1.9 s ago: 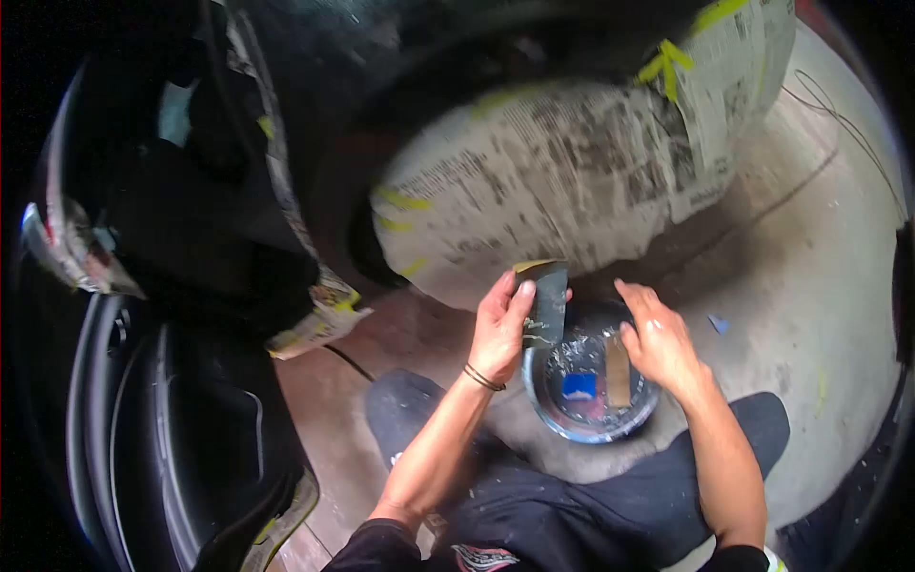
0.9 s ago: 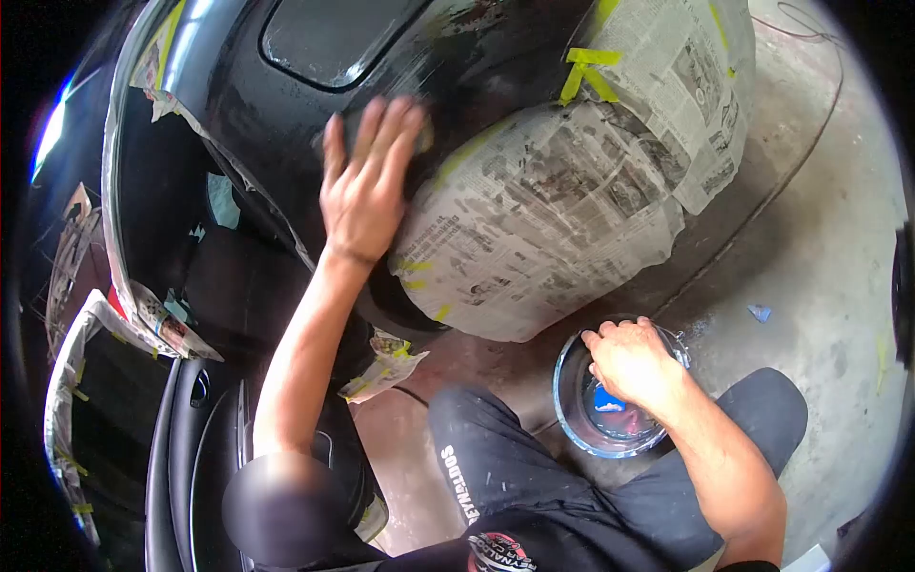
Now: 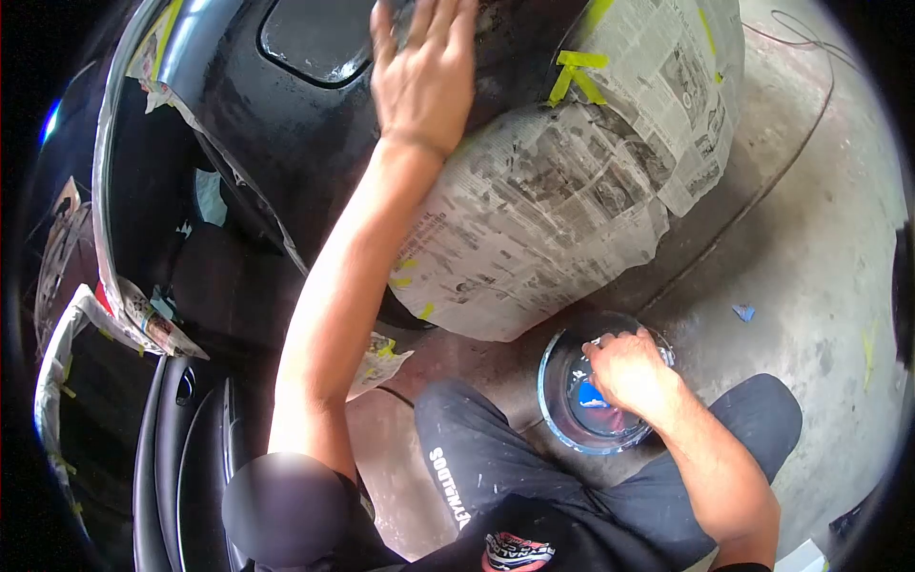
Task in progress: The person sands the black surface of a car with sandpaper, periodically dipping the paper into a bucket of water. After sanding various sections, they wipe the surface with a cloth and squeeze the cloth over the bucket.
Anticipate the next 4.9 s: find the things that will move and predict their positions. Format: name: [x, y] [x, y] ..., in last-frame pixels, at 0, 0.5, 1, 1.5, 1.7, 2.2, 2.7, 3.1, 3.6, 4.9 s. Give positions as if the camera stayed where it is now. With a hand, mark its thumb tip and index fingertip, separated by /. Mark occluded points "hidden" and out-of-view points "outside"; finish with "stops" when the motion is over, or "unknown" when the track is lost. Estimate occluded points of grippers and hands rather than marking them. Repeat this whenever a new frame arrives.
folded grey sandpaper with yellow backing: hidden hidden [498, 31] [521, 29] [518, 34] [510, 46] [401, 164] [347, 240] [373, 326] [269, 176]
left hand: [439, 59]/[464, 0] outside [474, 39]/[548, 20] [509, 34]/[576, 27] outside [489, 95]/[557, 70] [466, 133]/[520, 101] [374, 241]/[366, 198] [387, 321]/[354, 323] [297, 200]/[261, 159]
right hand: [596, 379]/[597, 354] [593, 377]/[594, 352] [591, 373]/[590, 359] [591, 380]/[589, 360] [606, 374]/[603, 355] [598, 367]/[601, 358] [580, 378]/[579, 360] [579, 322]/[581, 296] [573, 343]/[589, 306] [584, 342]/[593, 309]

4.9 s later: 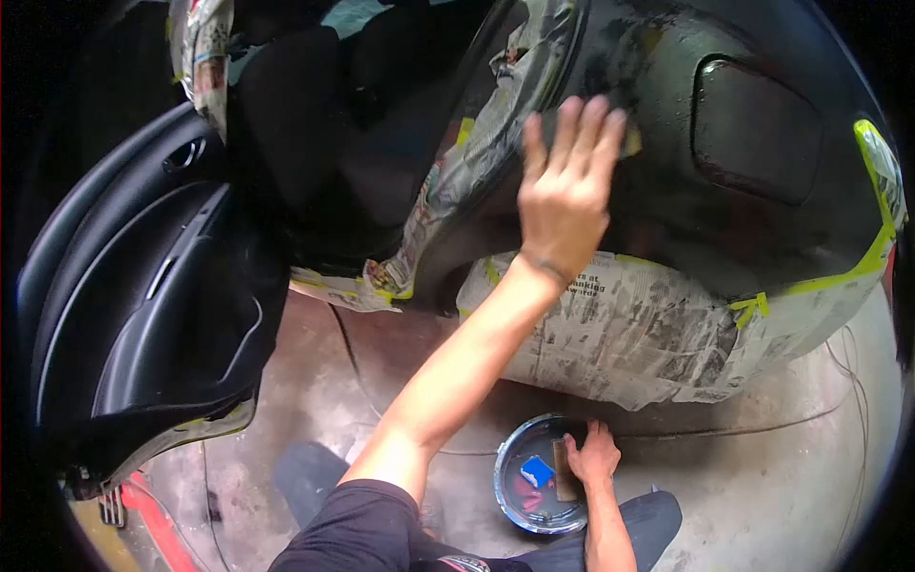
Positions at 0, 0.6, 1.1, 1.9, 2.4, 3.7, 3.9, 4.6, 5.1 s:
folded grey sandpaper with yellow backing: [586, 136] [558, 199] [598, 160] [632, 180] [611, 186] [568, 465] [654, 328] [576, 199] [667, 190]
left hand: [573, 180]/[607, 122] [536, 226]/[573, 173] [587, 177]/[631, 129] [620, 196]/[669, 176] [602, 199]/[651, 188] [554, 426]/[557, 410] stops
right hand: [569, 438]/[593, 421] [573, 441]/[596, 422] [573, 440]/[594, 423] outside outside [580, 456]/[584, 452] [631, 341]/[665, 326] [551, 236]/[576, 191] [627, 210]/[675, 181]

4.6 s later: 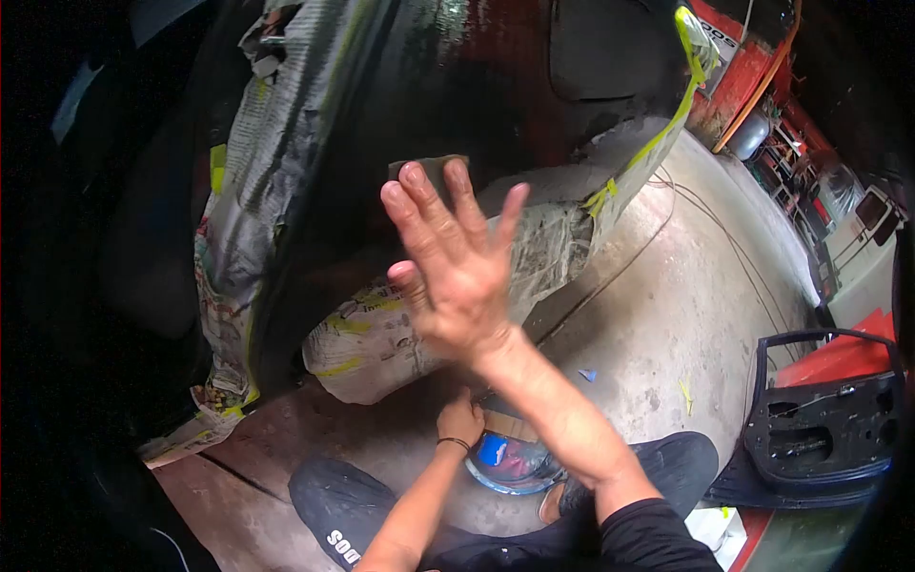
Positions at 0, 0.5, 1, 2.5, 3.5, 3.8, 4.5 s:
folded grey sandpaper with yellow backing: [429, 183] [537, 129] hidden hidden [316, 273] hidden hidden
right hand: [415, 246]/[425, 173] [498, 170]/[538, 116] [469, 107]/[537, 68] [313, 244]/[328, 154] [335, 322]/[305, 267] [436, 243]/[464, 185] [398, 288]/[401, 231]

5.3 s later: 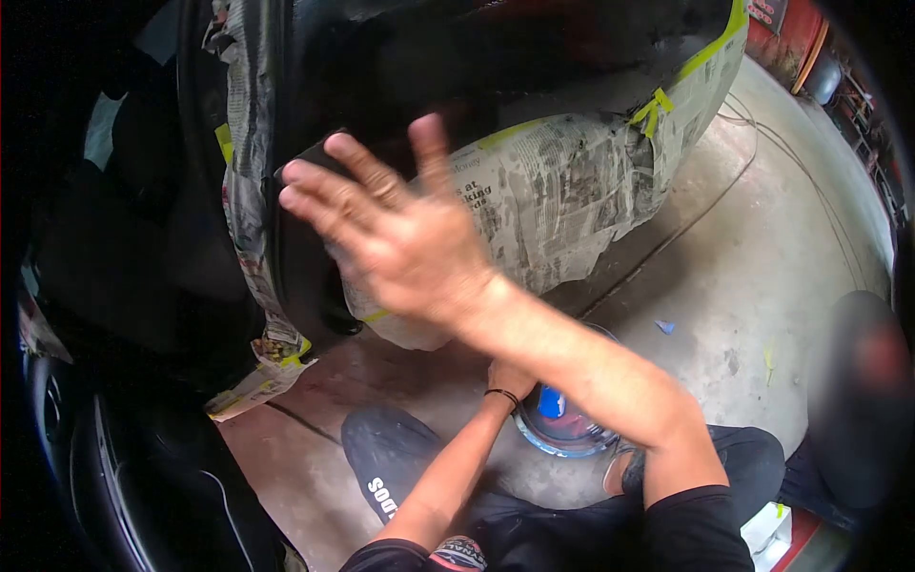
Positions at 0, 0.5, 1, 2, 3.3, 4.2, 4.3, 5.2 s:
folded grey sandpaper with yellow backing: [317, 169] [488, 315] [554, 370] [457, 31] [466, 71] [611, 0] [652, 1] [633, 268]
left hand: [541, 358]/[526, 336] [531, 354]/[525, 339] [512, 375]/[494, 362] [519, 359]/[508, 347] [520, 362]/[506, 344] [520, 359]/[506, 344] [521, 359]/[508, 344] [531, 243]/[543, 124]
right hand: [360, 225]/[321, 177] [404, 176]/[371, 109] [565, 366]/[565, 360] [496, 86]/[461, 18] [515, 88]/[483, 31] [620, 49]/outside [634, 36]/outside [639, 279]/[641, 264]

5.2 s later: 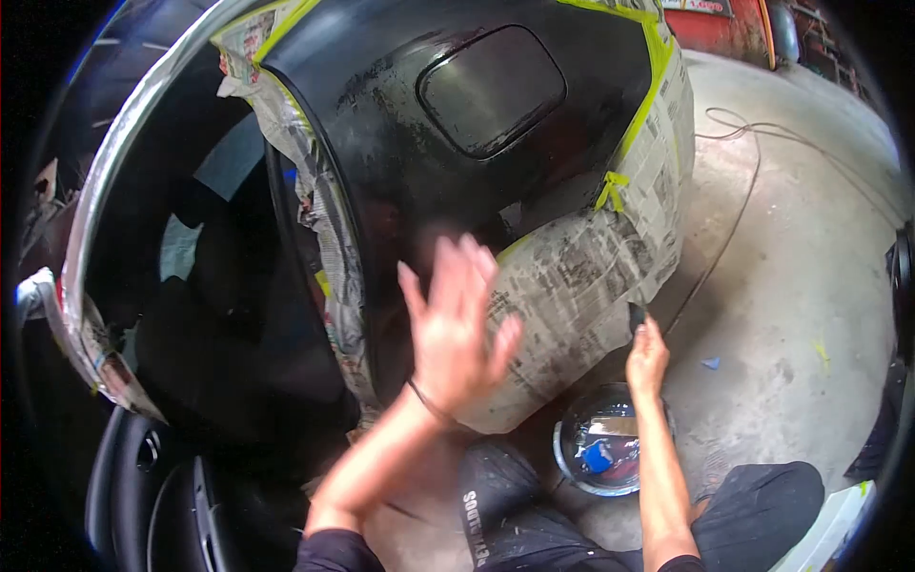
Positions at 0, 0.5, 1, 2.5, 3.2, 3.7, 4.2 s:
folded grey sandpaper with yellow backing: [636, 319] [639, 328] [639, 356] [538, 378] [530, 379] [574, 397] hidden
grey-green sandpaper piece: hidden hidden hidden [605, 454] [607, 444] [620, 436] [626, 447]
left hand: [511, 318]/[491, 256] [526, 276]/[498, 208] [573, 246]/[552, 189] [547, 376]/[539, 370] [544, 379]/[537, 373] [576, 398]/[578, 387] [591, 445]/[591, 437]
right hand: [641, 325]/[643, 314] [643, 333]/[646, 324] [645, 354]/[646, 344] [609, 443]/[621, 436] [612, 436]/[605, 435] [629, 422]/[629, 422] [616, 430]/[616, 424]

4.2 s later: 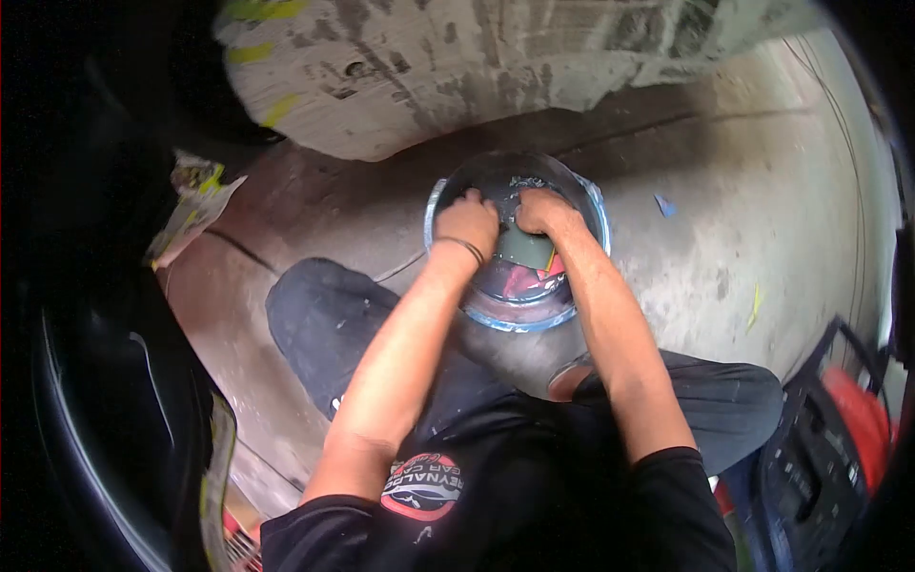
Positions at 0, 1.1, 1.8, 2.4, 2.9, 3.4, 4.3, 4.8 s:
folded grey sandpaper with yellow backing: hidden [513, 196] [531, 186] [538, 187] [537, 214] [536, 238] stops
grey-green sandpaper piece: [525, 246] [555, 269] [555, 269] [555, 269] hidden hidden hidden hidden
small grey sandpaper piece: hidden hidden [481, 199] [496, 223] hidden hidden [538, 205] hidden
left hand: [481, 229]/[484, 216] [504, 258]/[477, 254] [500, 270]/[486, 262] [480, 254]/[479, 259] [540, 248]/[533, 249] [606, 320]/[564, 304] [573, 324]/[539, 278] [492, 231]/[411, 200]
right hand: [520, 218]/[522, 207] [510, 226]/[499, 206] [519, 191]/[505, 188] [516, 202]/[512, 207] [511, 217]/[516, 211] [597, 212]/[550, 195] [598, 205]/[538, 177] unknown

